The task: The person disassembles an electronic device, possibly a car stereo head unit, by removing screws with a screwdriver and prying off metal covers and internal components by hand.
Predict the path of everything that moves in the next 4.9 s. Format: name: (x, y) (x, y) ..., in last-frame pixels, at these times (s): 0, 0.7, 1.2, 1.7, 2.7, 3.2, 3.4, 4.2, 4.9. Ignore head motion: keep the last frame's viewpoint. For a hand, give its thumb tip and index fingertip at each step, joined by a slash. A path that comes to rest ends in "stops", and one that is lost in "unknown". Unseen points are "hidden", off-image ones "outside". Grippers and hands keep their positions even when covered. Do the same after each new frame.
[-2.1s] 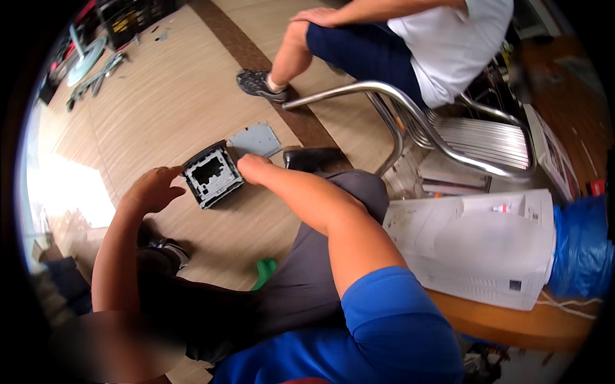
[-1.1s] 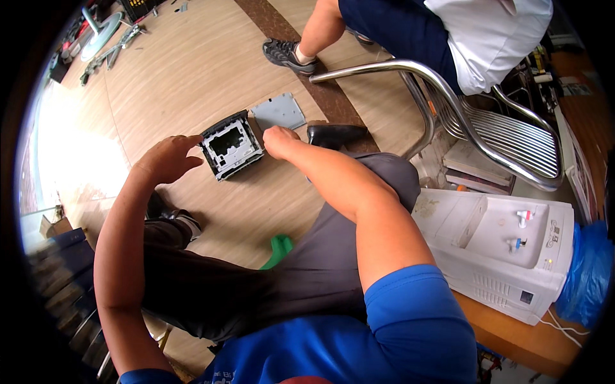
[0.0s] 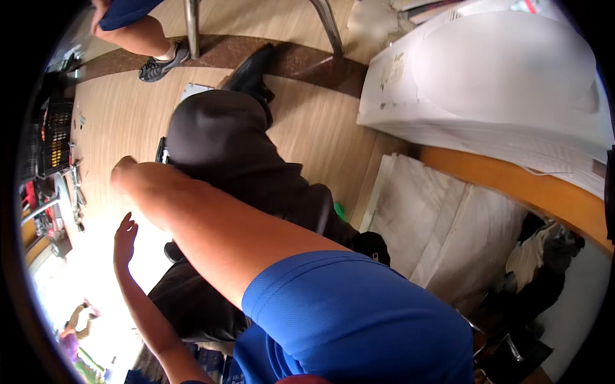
right hand: (125, 186)/(123, 185) (103, 186)/(102, 182) (135, 170)/(134, 168) (183, 147)/(185, 144) (198, 143)/(201, 136) (202, 145)/(206, 138) (206, 144)/(210, 142) (203, 145)/(207, 144) (208, 135)/(212, 137)

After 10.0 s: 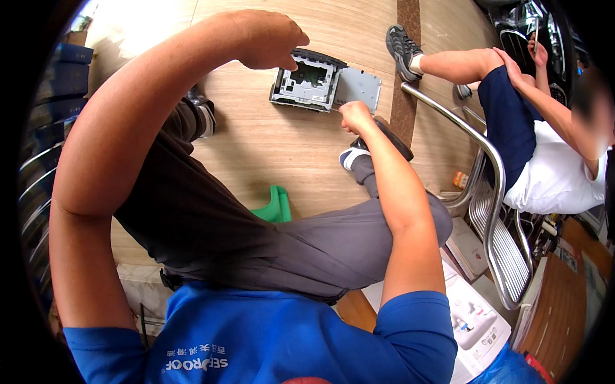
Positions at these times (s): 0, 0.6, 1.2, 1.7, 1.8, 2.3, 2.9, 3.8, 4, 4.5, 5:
left hand: (288, 63)/(301, 41) (274, 90)/(264, 78) (274, 96)/(268, 81) (267, 91)/(257, 87) (270, 91)/(260, 92) (270, 93)/(259, 99) (278, 98)/(262, 98) (284, 98)/(270, 99) (286, 99)/(272, 101) stops
right hand: (342, 116)/(342, 122) (345, 108)/(340, 112) (330, 105)/(329, 106) (331, 101)/(330, 102) (331, 103)/(331, 104) (336, 107)/(335, 106) (340, 113)/(338, 110) (341, 112)/(337, 119) (339, 111)/(338, 116) (339, 111)/(338, 115) (341, 112)/(338, 111)

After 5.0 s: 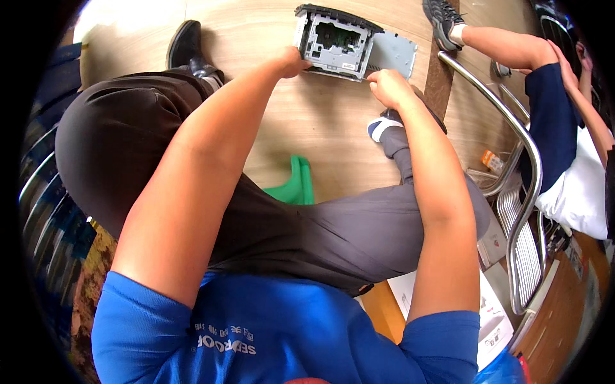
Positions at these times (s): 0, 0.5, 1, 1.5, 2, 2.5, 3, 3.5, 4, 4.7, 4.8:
green-handled screwdriver: (367, 80) hidden hidden hidden hidden hidden hidden hidden hidden (388, 60) (390, 67)
left hand: (311, 65)/(299, 63) (307, 33)/(291, 27) (335, 27)/outside (341, 34)/(336, 4) (336, 32)/(319, 13) (339, 39)/(319, 24) (339, 26)/(330, 13) (354, 2)/outside (395, 25)/(376, 5) (451, 52)/(455, 4) (430, 7)/outside
right hand: (374, 84)/(371, 81) (374, 79)/(376, 76) (325, 63)/(322, 63) (319, 59)/(320, 61) (317, 60)/(319, 62) (308, 56)/(312, 55) (289, 43)/(285, 22) (307, 52)/(296, 40) (316, 60)/(310, 57) (390, 63)/(387, 57) (392, 68)/(390, 62)

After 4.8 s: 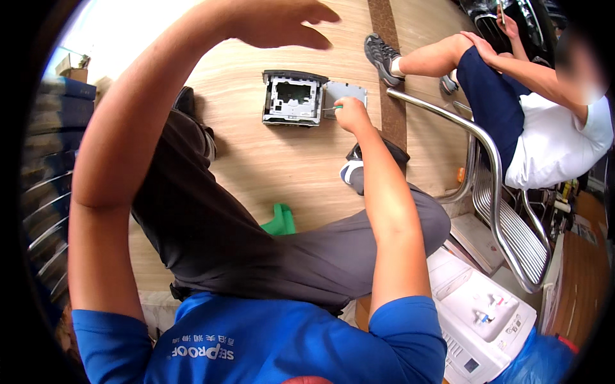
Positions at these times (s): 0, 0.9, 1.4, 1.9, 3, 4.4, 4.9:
green-handled screwdriver: (335, 108) (364, 61) (378, 49) (376, 55) (374, 76) (359, 111) (336, 128)
left hand: (311, 44)/(323, 19) (298, 46)/(312, 32) (330, 42)/(332, 43) (329, 38)/(329, 39) (331, 71)/(338, 69) (286, 87)/(292, 71) (283, 78)/(289, 61)
right hand: (337, 108)/(335, 104) (371, 65)/(364, 60) (376, 59)/(374, 57) (385, 63)/(382, 60) (398, 89)/(401, 80) (355, 108)/(354, 103) (338, 126)/(341, 127)

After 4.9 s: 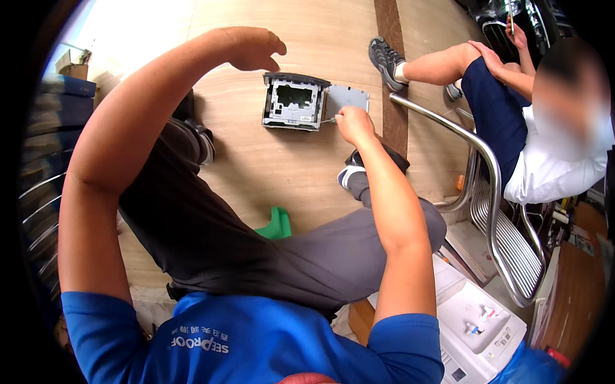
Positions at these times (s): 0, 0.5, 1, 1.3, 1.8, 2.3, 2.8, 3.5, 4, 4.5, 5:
green-handled screwdriver: (335, 118) (332, 124) (331, 122) (332, 123) (329, 124) hidden hidden (330, 126) stops
left hand: (276, 66)/(282, 49) (280, 69)/(287, 51) (279, 69)/(282, 50) (278, 68)/(285, 50) (278, 67)/(284, 49) (277, 67)/(283, 49) (283, 78)/(288, 59) (284, 76)/(277, 63) stops
right hand: (338, 116)/(341, 116) (334, 121)/(338, 123) (333, 121)/(336, 123) (333, 123)/(337, 124) (332, 123)/(337, 124) (323, 125)/(323, 126) (339, 128)/(334, 125) (331, 128)/(334, 124) stops

